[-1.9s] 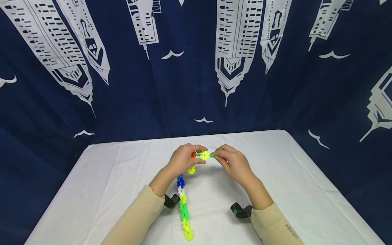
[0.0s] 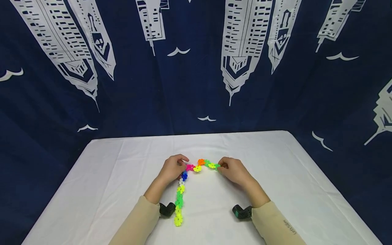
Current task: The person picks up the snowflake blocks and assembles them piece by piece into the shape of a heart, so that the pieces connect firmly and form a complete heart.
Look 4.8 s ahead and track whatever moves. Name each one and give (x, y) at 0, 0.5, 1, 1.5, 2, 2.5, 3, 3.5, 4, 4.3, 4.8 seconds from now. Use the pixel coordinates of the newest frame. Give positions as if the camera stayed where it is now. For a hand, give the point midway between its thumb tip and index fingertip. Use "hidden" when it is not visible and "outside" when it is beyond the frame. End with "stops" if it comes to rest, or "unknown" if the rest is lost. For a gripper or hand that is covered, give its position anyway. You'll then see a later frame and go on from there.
multicolored chain of snowflake blocks: (198, 169) (197, 172) (195, 168) (192, 172) (194, 169) (192, 159) (193, 158) stops
left hand: (192, 165) (199, 170) (196, 163) (175, 182) (185, 198) (190, 187) (195, 194) (197, 193) (195, 194) (197, 193) (200, 194)
right hand: (222, 167) (220, 170) (221, 173) (230, 188) (222, 192) (213, 181) (211, 184) (205, 189) stops

